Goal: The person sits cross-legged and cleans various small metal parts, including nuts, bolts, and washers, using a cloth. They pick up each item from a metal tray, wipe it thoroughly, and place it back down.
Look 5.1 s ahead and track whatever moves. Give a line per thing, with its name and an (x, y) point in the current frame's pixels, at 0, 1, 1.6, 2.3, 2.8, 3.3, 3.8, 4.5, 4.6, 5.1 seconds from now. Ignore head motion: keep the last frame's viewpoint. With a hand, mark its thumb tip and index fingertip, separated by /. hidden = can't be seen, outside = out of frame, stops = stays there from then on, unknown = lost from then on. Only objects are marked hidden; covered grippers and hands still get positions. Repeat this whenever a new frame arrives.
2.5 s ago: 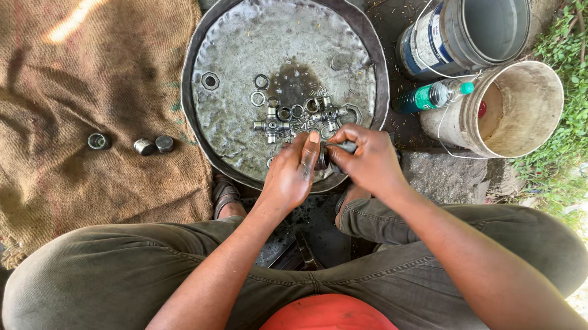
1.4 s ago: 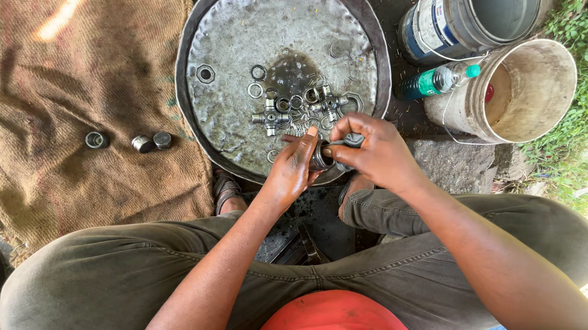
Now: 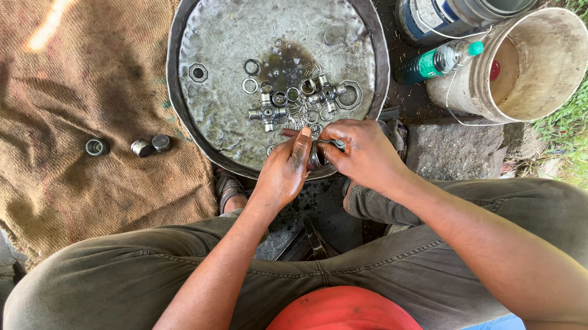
small grey cloth: (336, 146) (341, 157) (334, 150) (340, 149) (342, 149) (342, 149) (341, 148) (341, 147) (341, 147) (362, 143)
left hand: (306, 131)/(308, 150) (305, 133)/(314, 158) (309, 137)/(312, 155) (308, 134)/(311, 146) (307, 134)/(312, 146) (309, 135)/(311, 144) (311, 136)/(312, 140) (310, 135)/(312, 138) (310, 135)/(312, 140) (294, 128)/(309, 146)
right hand: (322, 150)/(324, 139) (326, 154)/(328, 141) (326, 152)/(324, 140) (326, 153)/(334, 146) (326, 152)/(333, 148) (325, 152)/(332, 145) (327, 152)/(331, 144) (328, 153)/(330, 142) (328, 154)/(329, 143) (344, 129)/(343, 125)

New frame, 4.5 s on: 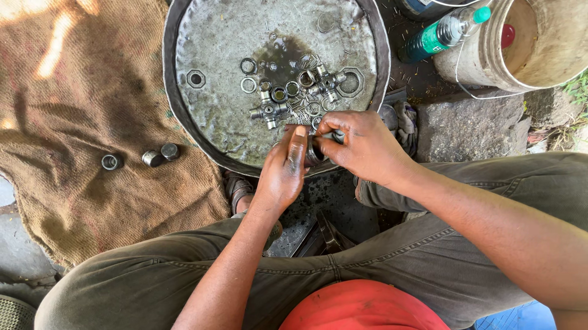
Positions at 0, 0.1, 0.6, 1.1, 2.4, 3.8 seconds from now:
small grey cloth: (335, 138) (336, 139) (356, 132) (340, 130) (343, 181) (336, 189)
left hand: (302, 130)/(308, 132) (302, 130)/(308, 134) (286, 124)/(306, 140) (288, 125)/(306, 135) (297, 133)/(298, 136) (298, 131)/(307, 129)
right hand: (322, 146)/(324, 135) (323, 147)/(324, 136) (335, 120)/(334, 116) (324, 135)/(329, 128) (317, 162)/(317, 163) (320, 163)/(314, 160)

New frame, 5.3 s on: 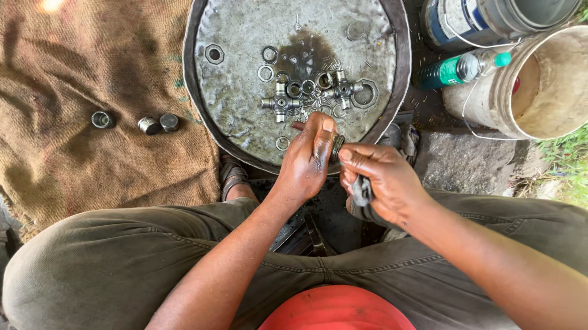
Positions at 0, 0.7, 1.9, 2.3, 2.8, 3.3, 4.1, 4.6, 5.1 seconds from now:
steel bearing cup: (335, 148) (330, 148) (332, 141) (351, 107) (359, 95) (345, 101) (334, 142) stops
small grey cloth: (362, 190) (353, 194) (358, 183) (374, 154) (378, 142) (371, 143) (349, 196) (366, 187) (358, 196)
large round metal tray: (297, 64) (297, 64) (297, 64) (300, 67) (289, 73) (296, 98) (316, 95) stops
left hand: (325, 125)/(331, 133) (320, 127)/(325, 133) (319, 115)/(333, 116) (300, 167)/(294, 162) (293, 183)/(292, 180) (302, 208)/(304, 203) (337, 132)/(330, 123) (347, 137)/(337, 124) (349, 134)/(341, 123)
right hand: (342, 159)/(340, 175) (336, 163)/(334, 168) (344, 149)/(337, 151) (362, 116)/(354, 112) (373, 103)/(359, 100) (357, 111)/(346, 112) (339, 162)/(329, 154) (349, 154)/(342, 165) (348, 160)/(338, 161)

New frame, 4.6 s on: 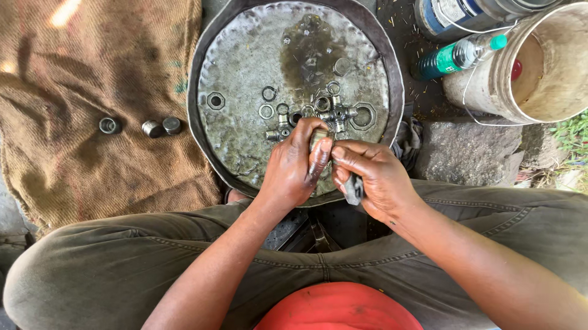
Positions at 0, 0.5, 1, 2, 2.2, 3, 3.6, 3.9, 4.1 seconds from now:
small grey cloth: (354, 188) (345, 197) (337, 199) (339, 196) (345, 195) (345, 189) (333, 194) (332, 195) (345, 196)
left hand: (329, 140)/(321, 127) (329, 137)/(324, 126) (319, 134)/(322, 132) (323, 127)/(327, 126) (320, 128)/(326, 127) (323, 128)/(326, 130) (314, 127)/(322, 131) (315, 122)/(320, 132) (317, 127)/(322, 132)
right hand: (335, 156)/(330, 167) (333, 163)/(325, 164) (328, 167)/(326, 171) (330, 160)/(326, 162) (331, 161)/(327, 168) (331, 157)/(322, 160) (325, 164)/(320, 156) (323, 166)/(318, 158) (330, 164)/(320, 161)

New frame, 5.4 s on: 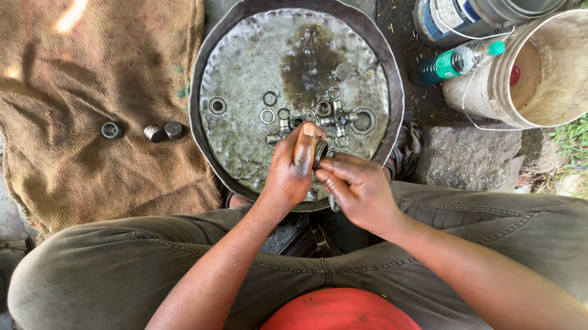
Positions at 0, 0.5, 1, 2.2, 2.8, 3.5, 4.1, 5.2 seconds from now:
steel bearing cup: (319, 153) (324, 148) (323, 152) (325, 144) (316, 156) (321, 139) (321, 148) (321, 156)
small grey cloth: (334, 203) (351, 199) (336, 202) (347, 196) (345, 188) (343, 179) (345, 196) (345, 204)
left hand: (315, 130)/(322, 138) (325, 129)/(323, 131) (317, 130)/(323, 139) (312, 124)/(320, 136) (305, 121)/(318, 141) (316, 120)/(327, 132) (317, 140)/(323, 139) (325, 161)/(326, 143)
right hand: (326, 171)/(319, 166) (333, 164)/(325, 167) (327, 173)/(323, 173) (329, 168)/(321, 172) (319, 177)/(317, 165) (327, 156)/(322, 150) (328, 161)/(325, 172) (334, 173)/(323, 166)

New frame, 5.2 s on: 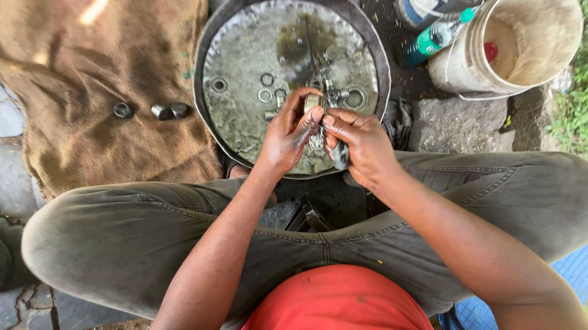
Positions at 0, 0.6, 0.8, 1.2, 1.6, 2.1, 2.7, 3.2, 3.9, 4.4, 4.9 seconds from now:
steel bearing cup: (314, 107) (314, 112) (313, 112) (312, 112) (309, 116) (313, 115) (313, 120) (315, 120) (314, 122) (312, 118) (307, 123)
small grey cloth: (339, 155) (331, 153) (327, 150) (327, 151) (327, 158) (330, 159) (334, 163) (330, 165) (327, 165) (327, 158) (323, 163)
left hand: (318, 108)/(319, 96) (307, 100)/(317, 106) (307, 99)/(316, 103) (309, 99)/(311, 103) (307, 97)/(311, 105) (306, 99)/(310, 105) (306, 99)/(311, 105) (315, 100)/(312, 105) (312, 103)/(315, 112) (310, 103)/(312, 104) (290, 93)/(307, 114)
right hand: (327, 123)/(317, 119) (322, 126)/(316, 122) (319, 127)/(314, 124) (316, 126)/(310, 122) (316, 129)/(308, 127) (319, 133)/(311, 132) (319, 135)/(310, 139) (319, 135)/(312, 135) (319, 135)/(312, 137) (319, 131)/(313, 131) (311, 138)/(306, 131)

